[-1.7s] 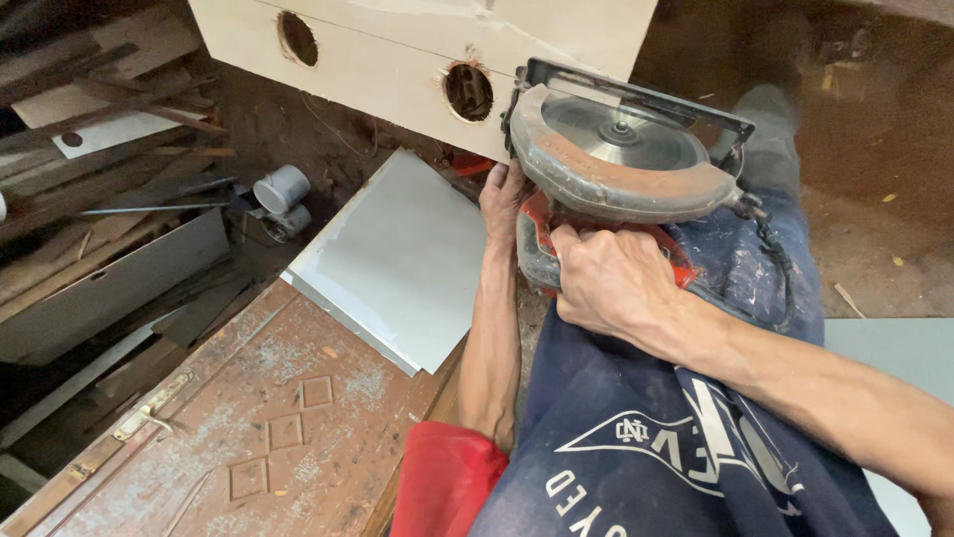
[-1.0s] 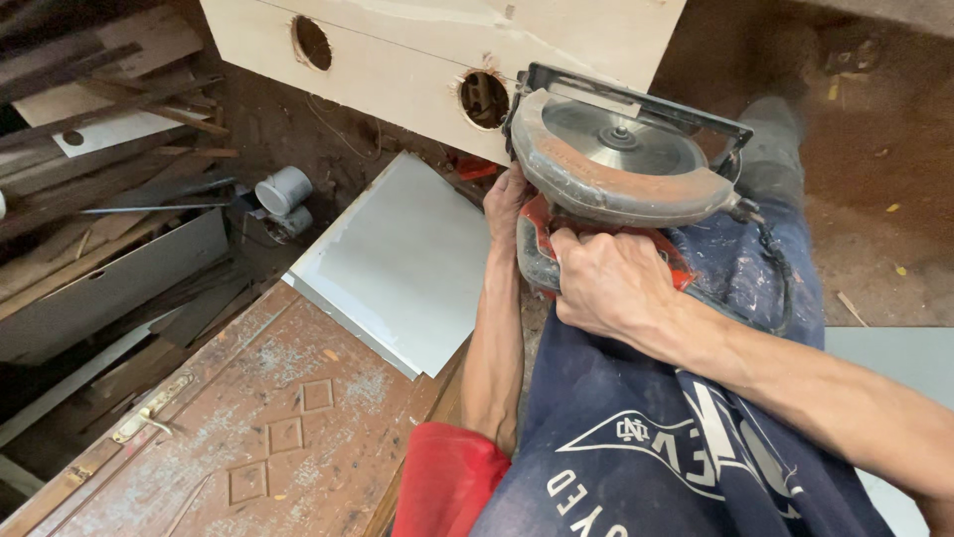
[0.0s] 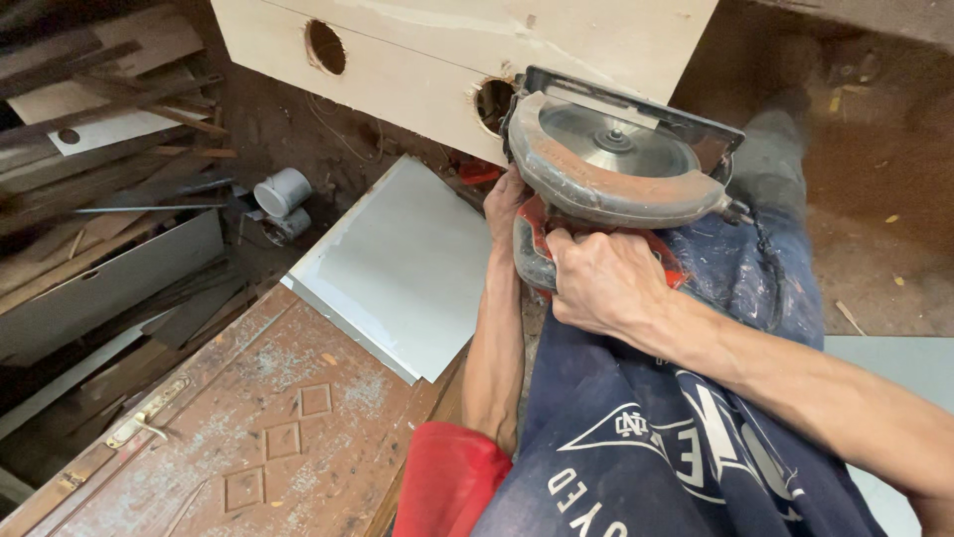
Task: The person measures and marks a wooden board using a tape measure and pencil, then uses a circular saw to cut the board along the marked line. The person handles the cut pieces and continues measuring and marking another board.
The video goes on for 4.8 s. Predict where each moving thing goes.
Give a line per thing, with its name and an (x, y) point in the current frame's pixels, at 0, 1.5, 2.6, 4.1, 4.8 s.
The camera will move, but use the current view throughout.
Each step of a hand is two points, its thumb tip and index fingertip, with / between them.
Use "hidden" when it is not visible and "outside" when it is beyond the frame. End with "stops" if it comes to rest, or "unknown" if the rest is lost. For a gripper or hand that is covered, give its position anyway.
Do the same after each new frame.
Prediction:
red and grey circular saw: (614, 170) (610, 168) (601, 163) (581, 161) (582, 155)
left hand: (511, 165)/(535, 166) (506, 162)/(529, 168) (515, 170)/(524, 171) (519, 178)/(515, 160) (512, 165)/(516, 156)
right hand: (574, 277)/(567, 252) (569, 275)/(561, 248) (561, 266)/(561, 246) (538, 274)/(536, 244) (549, 269)/(538, 240)

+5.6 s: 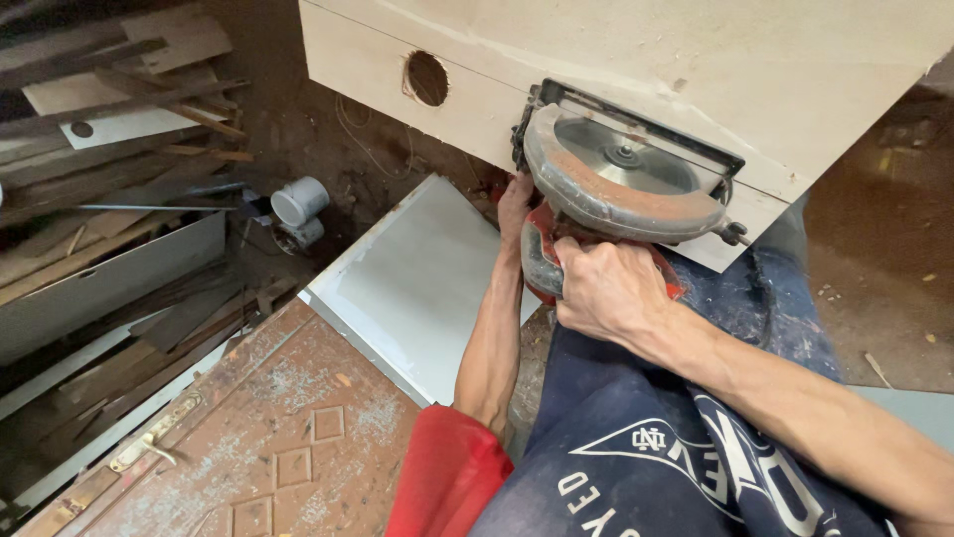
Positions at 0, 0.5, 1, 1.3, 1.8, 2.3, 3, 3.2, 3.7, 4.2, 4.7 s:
red and grey circular saw: (619, 180) (619, 179) (614, 173) (612, 174) (610, 172) (609, 169) (601, 162) stops
right hand: (575, 285)/(570, 257) (572, 281)/(569, 254) (569, 280)/(565, 251) (566, 280)/(562, 248) (562, 279)/(559, 247) (558, 272)/(550, 234) (548, 264)/(542, 223) (547, 262)/(544, 227) (551, 259)/(550, 229) (546, 259)/(547, 227) (541, 254)/(540, 222)

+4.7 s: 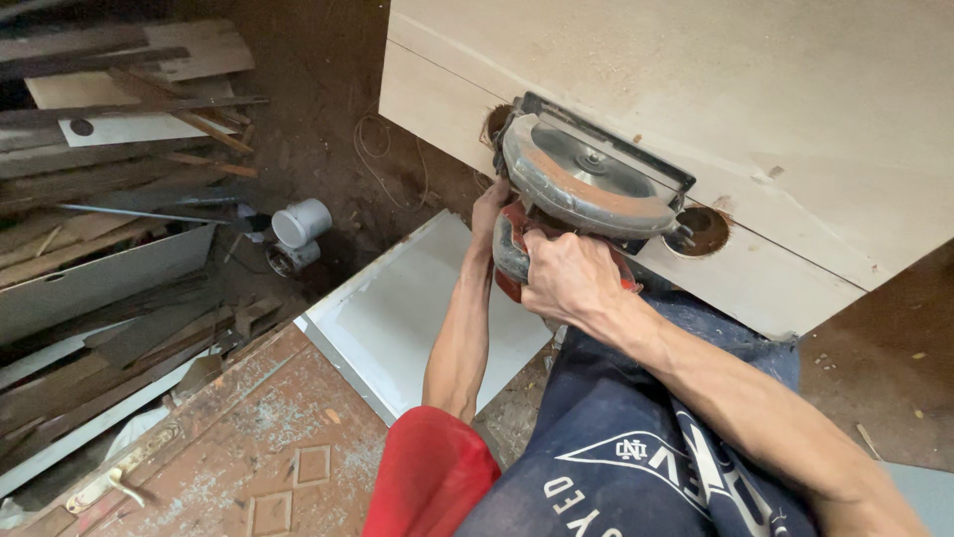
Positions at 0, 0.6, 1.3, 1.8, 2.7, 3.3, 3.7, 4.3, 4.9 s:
red and grey circular saw: (583, 180) (582, 184) (580, 180) (570, 179) (537, 155) (507, 177) (500, 166) (519, 140) (503, 169)
left hand: (504, 180)/(515, 184) (496, 179)/(513, 187) (493, 178)/(518, 188) (487, 179)/(515, 178) (471, 163)/(495, 180) (466, 169)/(492, 189) (453, 146)/(477, 167) (448, 133)/(479, 135) (458, 164)/(488, 188)
right hand: (533, 273)/(532, 242) (535, 276)/(536, 249) (533, 269)/(535, 242) (528, 265)/(522, 236) (513, 239)/(500, 210) (466, 254)/(477, 212) (470, 240)/(500, 196) (558, 352)/(598, 314) (446, 249)/(461, 205)

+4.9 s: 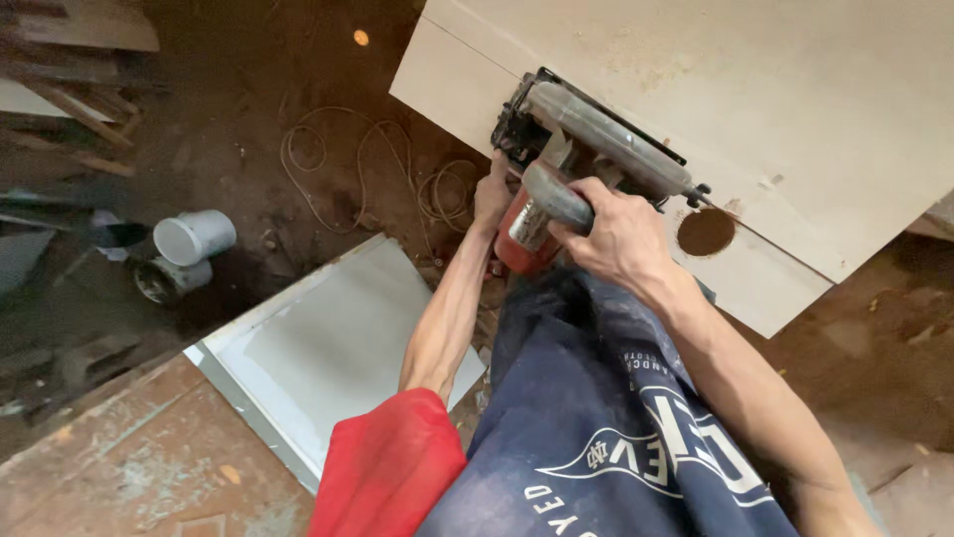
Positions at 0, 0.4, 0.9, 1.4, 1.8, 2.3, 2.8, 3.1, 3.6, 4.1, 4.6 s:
red and grey circular saw: (574, 157) (572, 162) (564, 182) (570, 185) (569, 186) (570, 180) stops
left hand: (500, 154)/(523, 182) (475, 160)/(491, 175) (472, 171)/(481, 180) (476, 171)/(487, 179) (480, 168)/(490, 181) (481, 162)/(495, 182) (477, 160)/(490, 176) stops
right hand: (551, 228)/(570, 182) (550, 248)/(545, 211) (541, 262)/(538, 234) (540, 263)/(538, 227) (535, 262)/(532, 230) (535, 258)/(533, 226) (534, 258)/(528, 224) (534, 259)/(529, 224) (532, 261)/(528, 226) (526, 262)/(524, 221) (522, 259)/(525, 226)

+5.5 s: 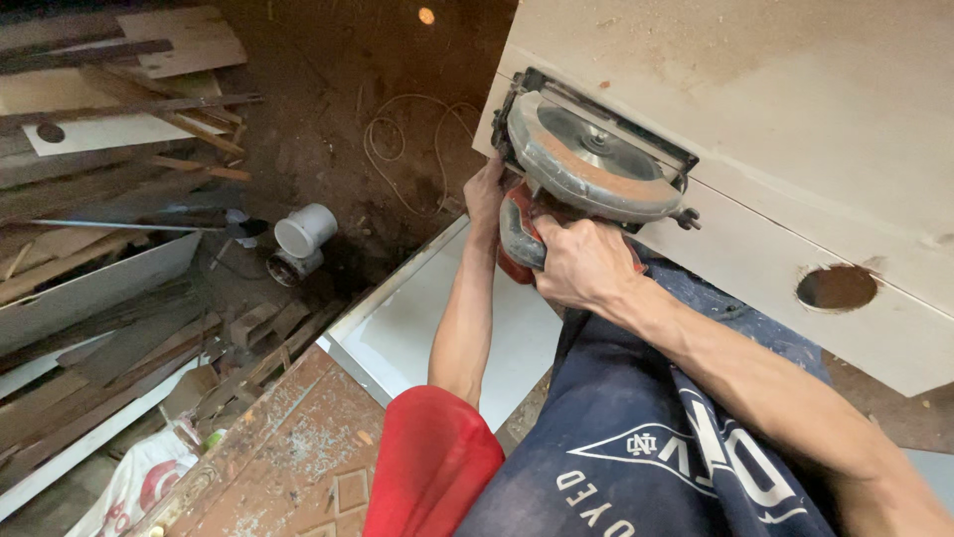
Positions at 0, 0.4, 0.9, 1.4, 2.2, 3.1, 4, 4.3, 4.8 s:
red and grey circular saw: (587, 164) (585, 161) (582, 159) (576, 158) (570, 156) (563, 148) (573, 145) (554, 129) (563, 178)
left hand: (494, 156)/(513, 163) (493, 151)/(513, 167) (489, 149)/(510, 164) (486, 149)/(506, 163) (485, 145)/(493, 140) (480, 140)/(493, 137) (442, 167)/(431, 158) (755, 188)/(753, 142) (830, 200)/(794, 167)
right hand: (544, 264)/(539, 222) (541, 260)/(540, 225) (538, 258)/(539, 226) (533, 257)/(532, 221) (530, 252)/(530, 216) (517, 242)/(520, 206) (540, 212)/(522, 183) (553, 224)/(534, 193) (568, 262)/(548, 226)

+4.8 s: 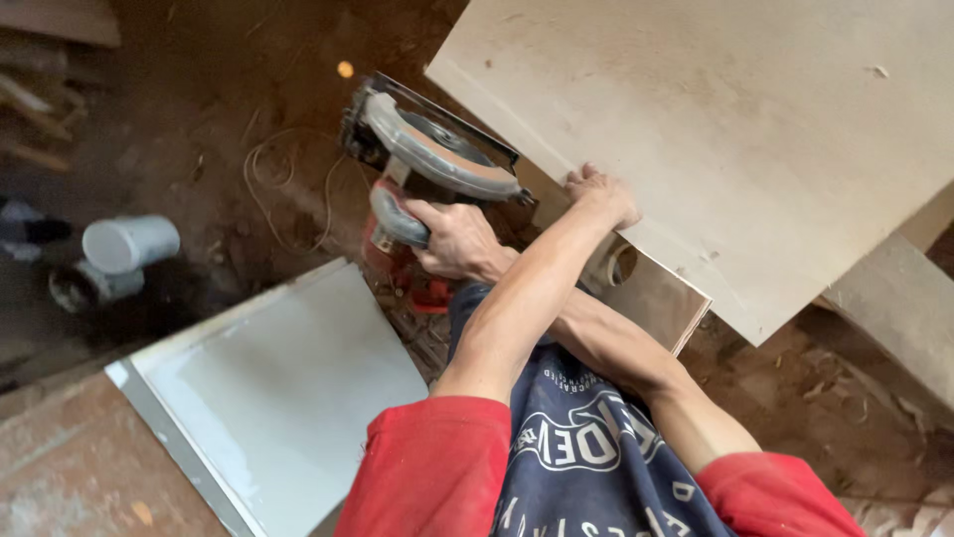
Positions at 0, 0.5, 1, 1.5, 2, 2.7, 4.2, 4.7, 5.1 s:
red and grey circular saw: (420, 161) (413, 255) (493, 266) (615, 276) (629, 255) (677, 256) (660, 269) stops
plywood strip with two round holes: (634, 283) (634, 283) (522, 220) (587, 158) stops
pale grey-green panel: hidden hidden hidden hidden hidden hidden (591, 125) (561, 156) (523, 228)
left hand: (629, 218)/(607, 195) (540, 181)/(503, 148) (515, 186)/(500, 167) (665, 63)/(610, 57) (557, 246)/(548, 242) (618, 270)/(612, 265) (593, 244)/(586, 241) (557, 245)/(564, 240) (523, 299)/(516, 291)
right hand: (422, 243)/(405, 205) (431, 323)/(404, 296) (474, 325)/(474, 310) (568, 314)/(570, 297) (618, 285)/(621, 268) (673, 283)/(682, 267) (636, 145)/(658, 137) (579, 224)/(583, 213) (542, 307)/(547, 305)

